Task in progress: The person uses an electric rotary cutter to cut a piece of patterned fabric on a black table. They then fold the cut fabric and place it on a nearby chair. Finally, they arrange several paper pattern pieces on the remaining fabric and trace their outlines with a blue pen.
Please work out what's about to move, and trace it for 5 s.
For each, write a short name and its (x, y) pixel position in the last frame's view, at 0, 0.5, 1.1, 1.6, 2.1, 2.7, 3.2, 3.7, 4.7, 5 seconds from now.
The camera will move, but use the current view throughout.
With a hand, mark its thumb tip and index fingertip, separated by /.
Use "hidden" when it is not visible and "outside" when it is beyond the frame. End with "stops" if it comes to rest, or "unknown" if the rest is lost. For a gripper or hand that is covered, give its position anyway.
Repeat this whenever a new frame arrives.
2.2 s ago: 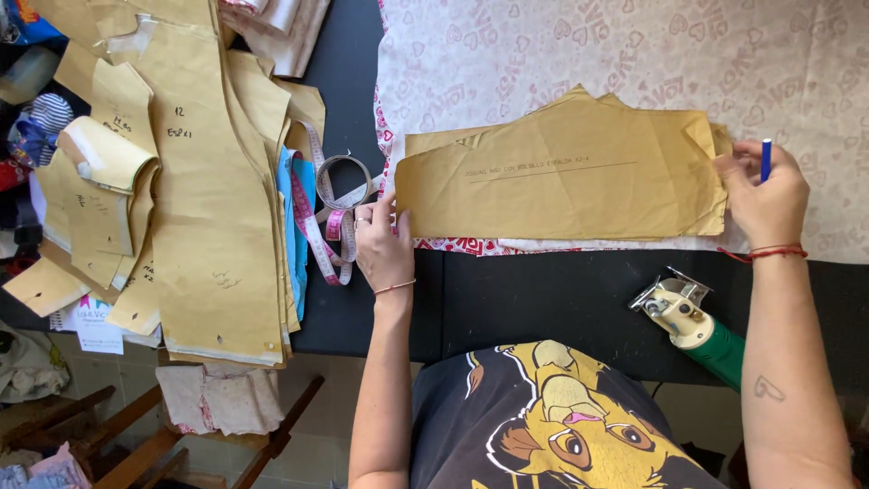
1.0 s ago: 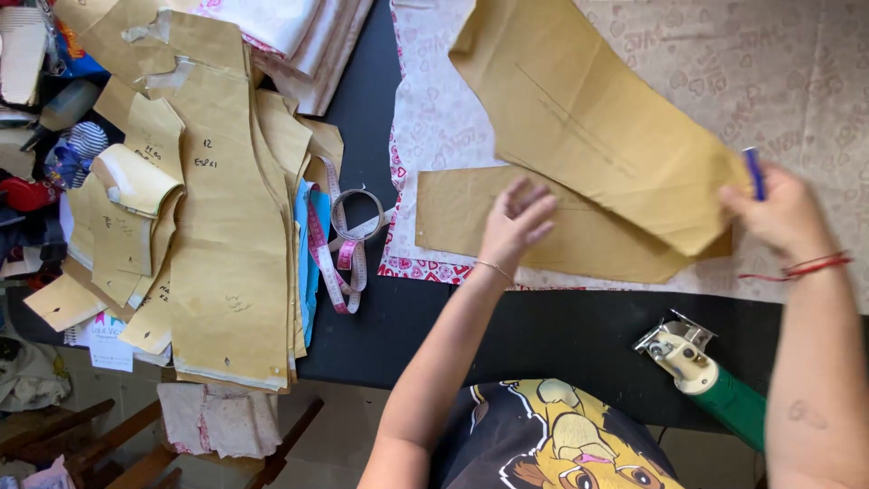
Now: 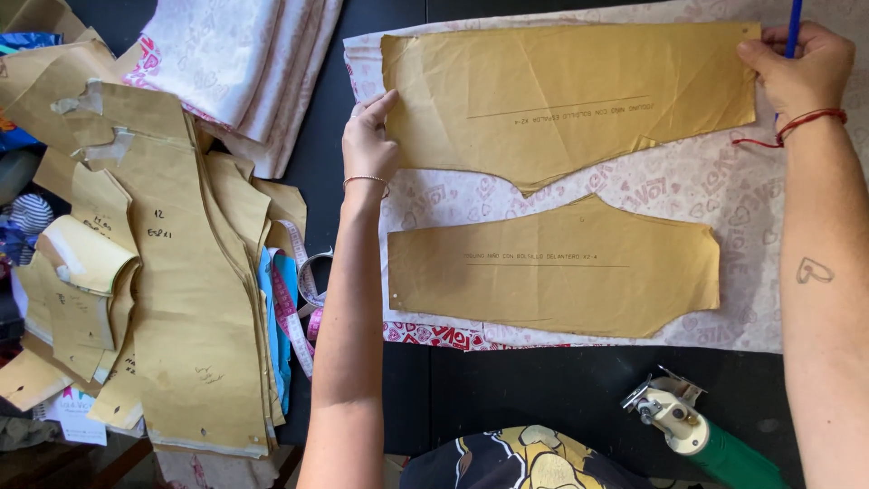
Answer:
blue pen: (793, 30) (787, 46) (804, 59) (741, 272) (742, 249) (745, 254) (746, 256) (744, 260) (435, 276) (539, 272)
short narrow brown paper trouser pattern: (557, 269) (557, 269) (557, 269) (551, 256) (557, 249) (553, 249) (558, 251) (554, 256) (510, 275) (518, 267)
left hand: (376, 137)/(394, 93) (447, 128)/(443, 81) (490, 136)/(427, 93) (503, 329)/(448, 286) (489, 324)/(444, 289) (478, 311)/(442, 280) (476, 320)/(436, 290) (477, 314)/(435, 286) (463, 308)/(427, 276) (464, 309)/(429, 276)
right hand: (738, 45)/(759, 36) (741, 47)/(754, 38) (761, 61)/(785, 49) (703, 276)/(720, 271) (706, 260)/(720, 254) (703, 260)/(719, 256) (705, 261)/(721, 257) (703, 270)/(719, 263) (419, 277)/(408, 259) (518, 279)/(512, 254)

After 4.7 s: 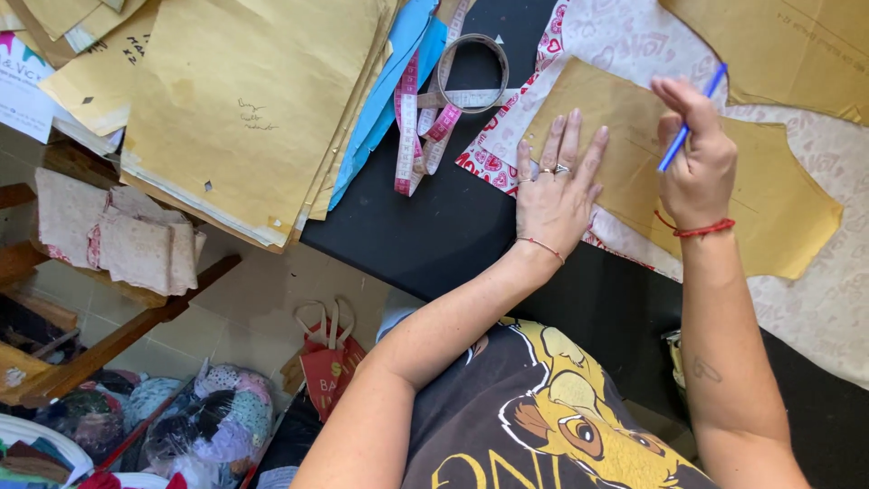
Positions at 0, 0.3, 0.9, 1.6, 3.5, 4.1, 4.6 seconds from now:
blue pen: (693, 118) (726, 181) (737, 168) (602, 58) (615, 112) (624, 108) (569, 143)
short narrow brown paper trouser pattern: (665, 177) (685, 175) (693, 185) (712, 175) (535, 142) stops
pink and white measuring tape: (424, 129) (424, 129) (424, 129) (424, 129) (397, 167) (400, 160) (400, 160)
stack of large brown paper patterns: (251, 88) (251, 88) (251, 88) (251, 88) (251, 88) (280, 29) (182, 31)
left hand: (598, 188)/(605, 130) (601, 188)/(610, 131) (600, 186)/(611, 130) (597, 186)/(599, 133) (425, 218)/(428, 201) (374, 137)/(366, 113) (246, 110)/(227, 21)
right hand: (671, 111)/(662, 85) (688, 181)/(708, 151) (733, 164)/(714, 128) (566, 80)/(568, 74) (601, 94)/(594, 76) (610, 86)/(605, 68) (539, 135)/(522, 121)

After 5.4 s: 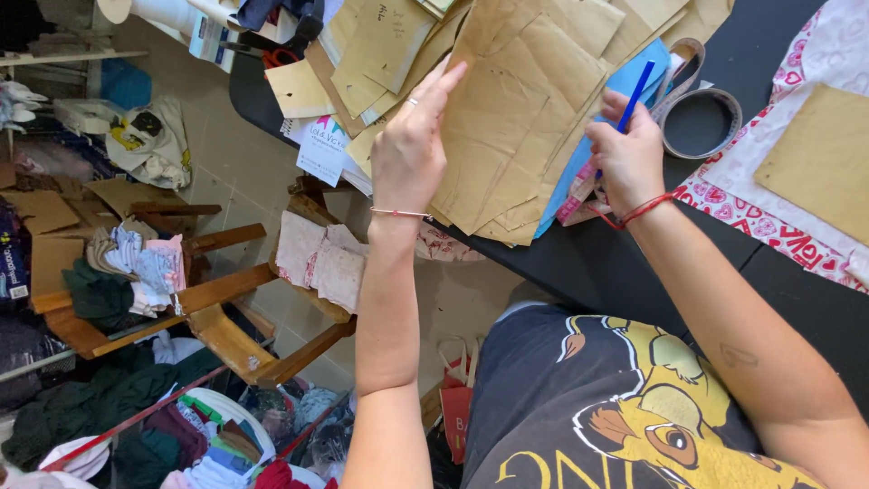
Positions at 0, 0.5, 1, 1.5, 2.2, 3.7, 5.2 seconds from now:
blue pen: (629, 109) (465, 243) (472, 241) hidden hidden (521, 248) outside
long wide creased paper trouser pattern: (502, 170) (491, 158) (500, 150) (691, 166) outside outside outside
long narrow creased paper trouser pattern: hidden hidden hidden hidden hidden (537, 145) outside
stack of large brown paper patterns: (441, 75) (446, 53) (452, 49) (487, 36) (501, 30) (525, 28) (582, 82)
left hand: (426, 117)/(457, 66) (417, 115)/(446, 58) (420, 116)/(448, 60) (447, 120)/(487, 87) (461, 117)/(491, 79) (482, 128)/(515, 90) outside
right hand: (593, 128)/(604, 93) (480, 222)/(480, 219) (485, 224)/(491, 220) unknown

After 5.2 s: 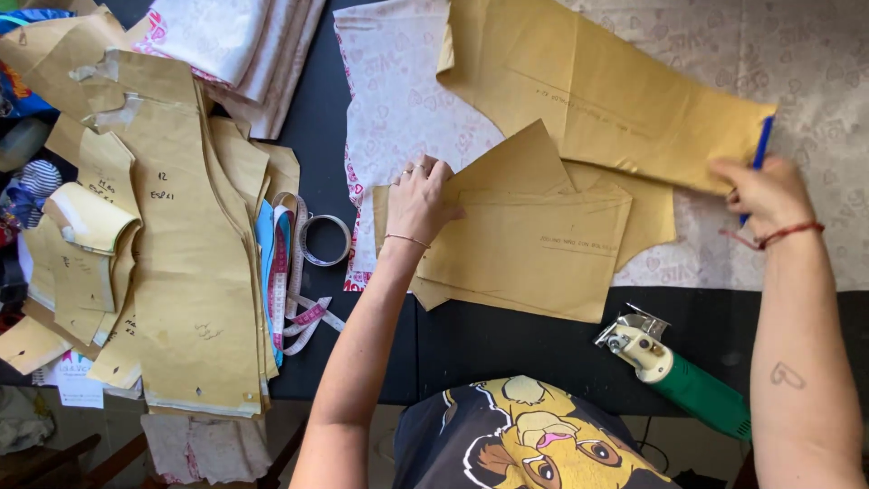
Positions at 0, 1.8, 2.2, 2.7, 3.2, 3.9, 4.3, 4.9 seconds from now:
blue pen: (759, 156) hidden (563, 256) (670, 244) (744, 235) (755, 215) (753, 226) (752, 207)
long wide creased paper trouser pattern: (513, 163) (513, 163) (513, 163) (513, 163) (513, 163) (426, 313) (259, 371) (286, 357)
long narrow creased paper trouser pattern: (530, 251) (256, 236) (443, 232) (573, 226) (566, 216) (584, 205) (583, 198) (578, 206)
left hand: (463, 217)/(444, 180) (238, 353)/(236, 349) (418, 337)/(391, 306) (406, 257)/(388, 241) (383, 255)/(364, 251) (364, 335)/(343, 329) (207, 437)/(191, 433) (536, 260)/(513, 219)

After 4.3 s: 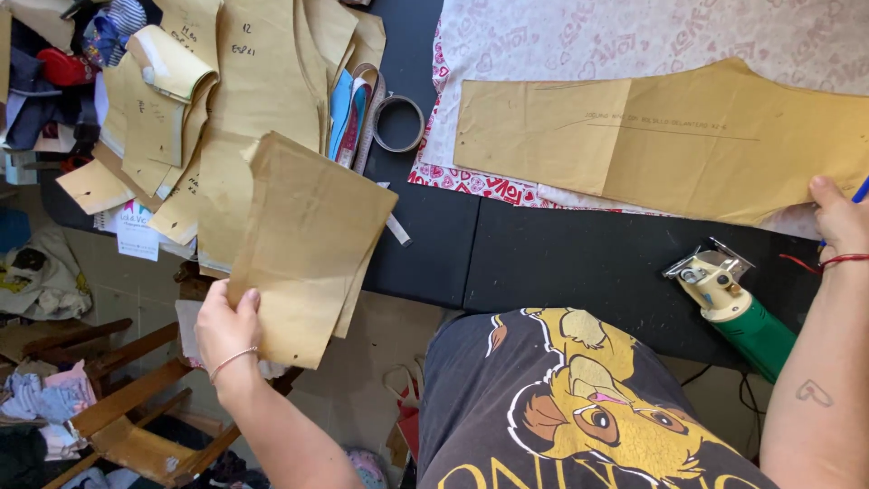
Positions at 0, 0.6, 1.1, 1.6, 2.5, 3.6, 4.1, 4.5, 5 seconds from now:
blue pen: (861, 193) outside (863, 185) (863, 187) outside (834, 171) (563, 203) (665, 148) (835, 57)
long wide creased paper trouser pattern: (310, 247) (342, 232) (342, 232) (342, 232) (342, 232) (352, 241) (402, 180) (548, 111) outside
long narrow creased paper trouser pattern: (665, 143) (668, 138) (658, 135) (658, 133) (667, 128) (672, 118) stops
left hand: (258, 292)/(242, 285) (617, 179)/(607, 125) (611, 179)/(627, 136) (610, 176)/(627, 133) (586, 173)/(606, 139) (339, 206)/(282, 178) (336, 184)/(331, 173) (593, 184)/(589, 191) (770, 30)/(802, 14)
right hand: (815, 176)/(835, 165) (811, 175)/(832, 177) (815, 177)/(850, 155) (818, 168)/(836, 160) (855, 186)/outside (823, 174)/(833, 161) (537, 228)/(532, 186) (554, 243)/(583, 173) (715, 110)/(750, 57)

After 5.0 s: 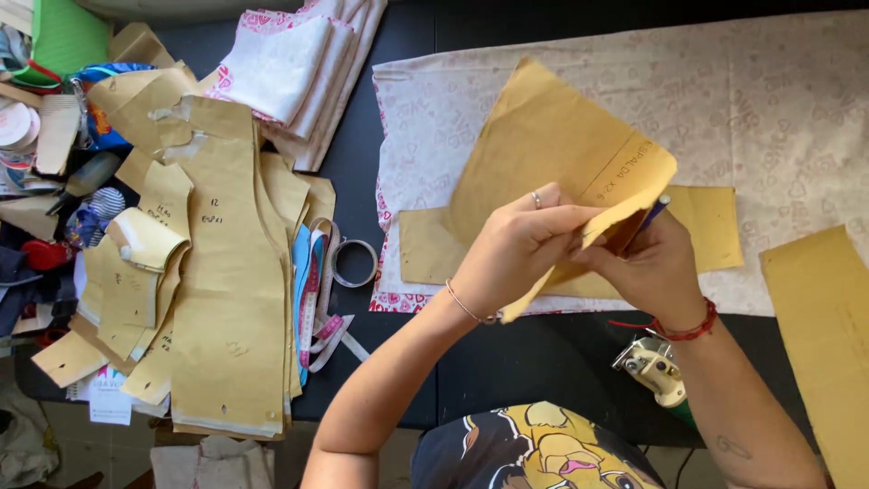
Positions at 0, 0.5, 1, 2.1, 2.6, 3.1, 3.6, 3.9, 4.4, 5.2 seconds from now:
blue pen: (652, 215) (669, 172) (628, 160) (645, 157) (653, 158) (637, 152) (628, 150) (627, 151) (773, 239) (712, 261)
long wide creased paper trouser pattern: (557, 163) (600, 72) (576, 105) (594, 103) (596, 103) (587, 107) (586, 103) (592, 105) (587, 125) (587, 125)
long narrow creased paper trouser pattern: (597, 258) (597, 258) (597, 258) (597, 258) (597, 258) (597, 258) (597, 258) (597, 258) (565, 234) (570, 238)
left hand: (582, 225)/(598, 216) (504, 126)/(518, 122) (423, 149)/(417, 137) (435, 150)/(433, 138) (436, 156)/(411, 142) (475, 191)/(473, 178) (490, 189)/(455, 145) (485, 190)/(452, 147) (534, 240)/(540, 222) (545, 268)/(537, 233)
right hand: (582, 256)/(598, 214) (682, 114)/(668, 121) (640, 140)/(624, 137) (667, 148)/(643, 134) (673, 155)/(647, 137) (657, 148)/(624, 130) (647, 144)/(615, 128) (649, 149)/(615, 126) (768, 220)/(759, 211) (701, 257)/(711, 225)

